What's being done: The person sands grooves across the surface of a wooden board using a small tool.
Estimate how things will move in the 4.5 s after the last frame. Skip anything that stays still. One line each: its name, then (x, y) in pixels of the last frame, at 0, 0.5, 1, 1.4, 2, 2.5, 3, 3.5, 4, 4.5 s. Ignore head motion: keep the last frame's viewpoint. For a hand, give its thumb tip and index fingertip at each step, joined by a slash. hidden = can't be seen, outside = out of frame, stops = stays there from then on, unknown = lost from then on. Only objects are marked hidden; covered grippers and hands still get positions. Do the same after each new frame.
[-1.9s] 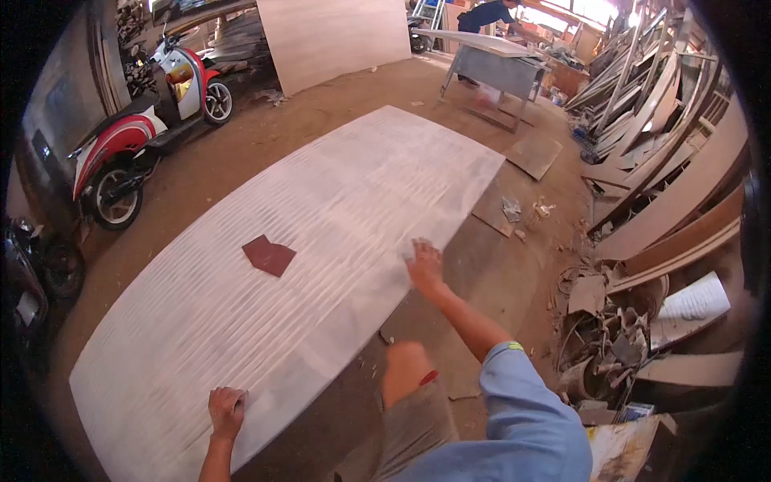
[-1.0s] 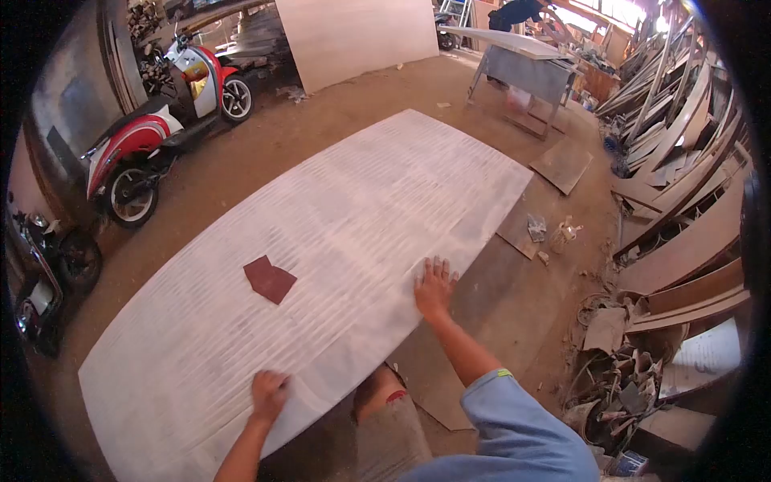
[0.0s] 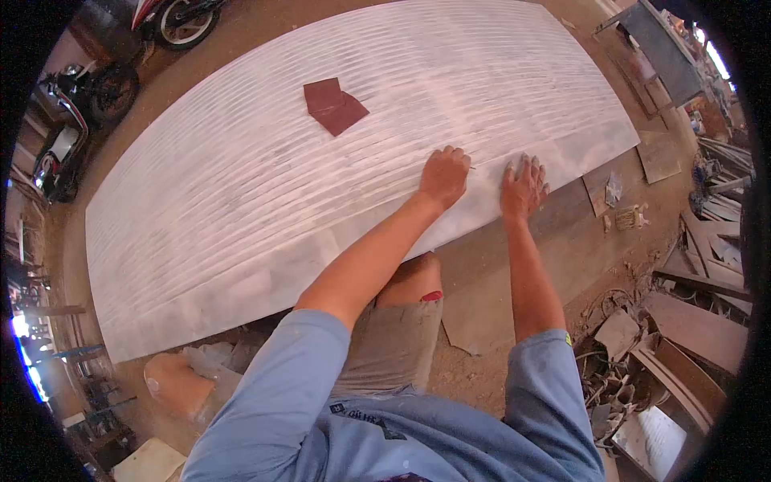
small folded sandpaper piece: (467, 167) (268, 246) (426, 179) (276, 243) (202, 279) (192, 283) (293, 222) (282, 235) (257, 241) (451, 157)
left hand: (458, 174)/(459, 171) (271, 252)/(271, 245) (418, 185)/(419, 181) (278, 248)/(278, 242) (205, 277)/(204, 275) (194, 288)/(194, 281) (284, 228)/(286, 223) (284, 233)/(286, 230) (258, 242)/(259, 240) (447, 160)/(444, 159)

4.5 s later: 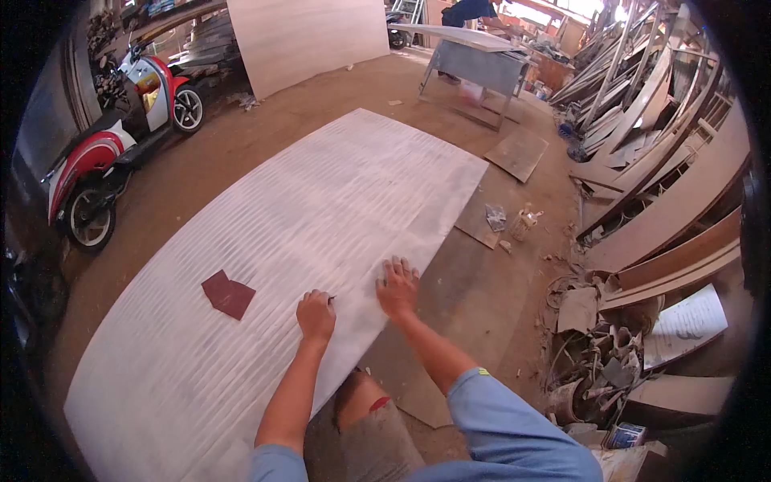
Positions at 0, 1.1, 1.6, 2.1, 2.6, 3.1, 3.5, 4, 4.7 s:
small folded sandpaper piece: (330, 299) (274, 366) (314, 320) (232, 413) (213, 436) (211, 432) (188, 462) (190, 464) (179, 449)
left hand: (328, 303)/(326, 303) (274, 367)/(274, 366) (312, 327)/(312, 325) (234, 414)/(232, 413) (217, 435)/(215, 435) (211, 438)/(211, 433) (187, 465)/(187, 462) (191, 466)/(188, 462) (178, 451)/(176, 450)
right hand: (379, 279)/(389, 260) (381, 279)/(389, 261) (381, 279)/(390, 260) (382, 279)/(390, 262) (380, 287)/(388, 267) (302, 361)/(304, 342) (309, 359)/(307, 340) (297, 366)/(298, 345) (296, 367)/(299, 346)

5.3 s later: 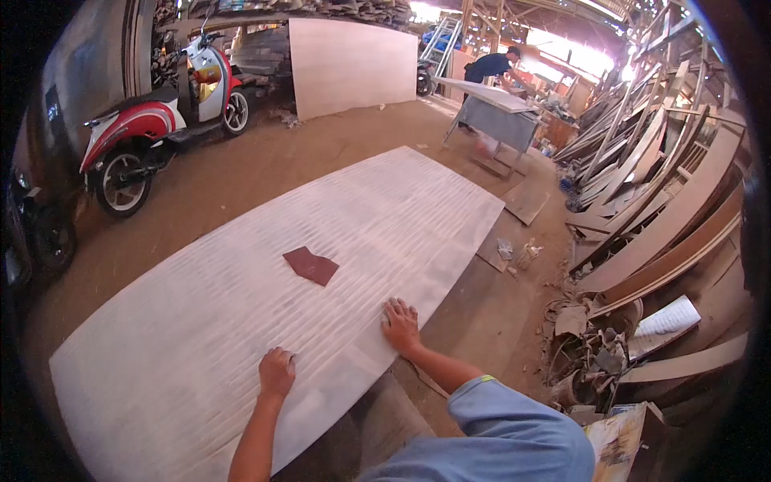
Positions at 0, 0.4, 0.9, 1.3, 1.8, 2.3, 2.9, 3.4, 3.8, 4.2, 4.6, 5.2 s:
small folded sandpaper piece: (292, 358) (207, 425) (301, 351) (233, 405) (304, 348) (336, 319) (298, 351) (375, 281) (365, 293) (391, 267) (381, 277) (243, 394)
left hand: (290, 362)/(290, 361) (209, 427)/(208, 425) (300, 353)/(301, 351) (234, 408)/(235, 406) (304, 349)/(304, 347) (335, 322)/(336, 319) (301, 352)/(300, 347) (380, 282)/(374, 281) (366, 293)/(367, 290) (395, 268)/(391, 268) (382, 279)/(380, 280) (250, 391)/(248, 392)
right hand: (384, 319)/(388, 303) (385, 321)/(388, 304) (385, 320)/(388, 302) (385, 321)/(389, 302) (387, 320)/(391, 302) (383, 323)/(385, 304) (430, 264)/(438, 253) stops

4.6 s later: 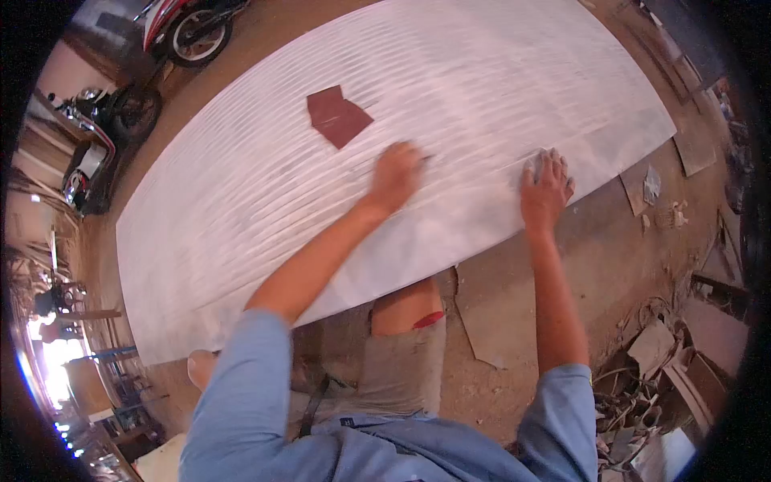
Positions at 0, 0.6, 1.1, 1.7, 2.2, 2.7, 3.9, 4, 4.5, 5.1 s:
small folded sandpaper piece: (423, 159) (219, 269) (225, 263) (271, 222) (238, 244) (263, 229) (511, 109) (518, 108) (354, 178) (209, 265)
left hand: (423, 162)/(420, 163) (225, 267)/(225, 266) (225, 270)/(227, 265) (267, 229)/(267, 229) (241, 245)/(239, 240) (266, 230)/(267, 227) (513, 113)/(506, 109) (516, 111)/(508, 108) (358, 181)/(357, 177) (212, 265)/(212, 260)
right hand: (531, 168)/(546, 151) (530, 165)/(546, 151) (477, 187)/(493, 172) (470, 190)/(489, 172) (470, 192)/(490, 173) (497, 177)/(513, 158) (507, 174)/(524, 154) stops

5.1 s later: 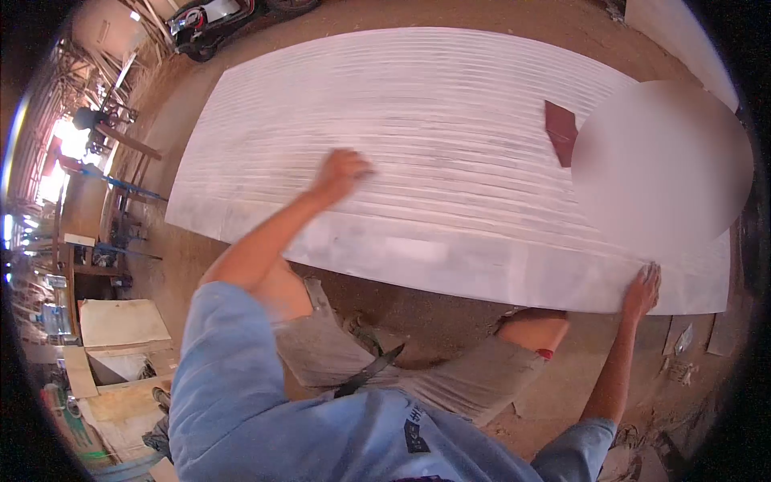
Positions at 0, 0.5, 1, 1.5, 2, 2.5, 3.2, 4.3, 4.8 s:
small folded sandpaper piece: (364, 174) (432, 161) (318, 160) (392, 164) (432, 164) (408, 164) (520, 182) (506, 177) (653, 213)
left hand: (368, 175)/(370, 171) (433, 166)/(431, 163) (327, 161)/(324, 160) (397, 168)/(396, 165) (423, 167)/(420, 165) (414, 167)/(414, 165) (520, 185)/(522, 180) (511, 181)/(515, 177) (653, 213)/(652, 211)

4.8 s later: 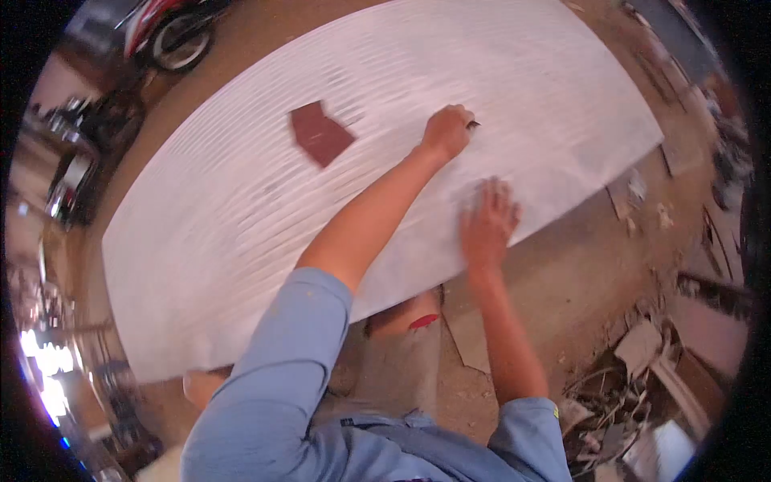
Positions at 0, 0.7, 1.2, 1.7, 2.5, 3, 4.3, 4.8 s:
small folded sandpaper piece: (471, 124) (182, 302) (236, 309) (364, 169) (395, 155) (219, 255) (167, 285) (205, 257)
left hand: (470, 124)/(469, 122) (168, 294)/(167, 288) (237, 314)/(244, 309) (174, 323)/(167, 318) (174, 331)/(166, 322) (171, 336)/(163, 326) (162, 349)/(155, 343) (160, 348)/(153, 341)
right hand: (472, 206)/(490, 181) (468, 204)/(487, 185) (218, 302)/(218, 287) (370, 173)/(361, 164) (400, 160)/(389, 149) (224, 256)/(219, 253) (174, 281)/(170, 279) (213, 262)/(204, 256)

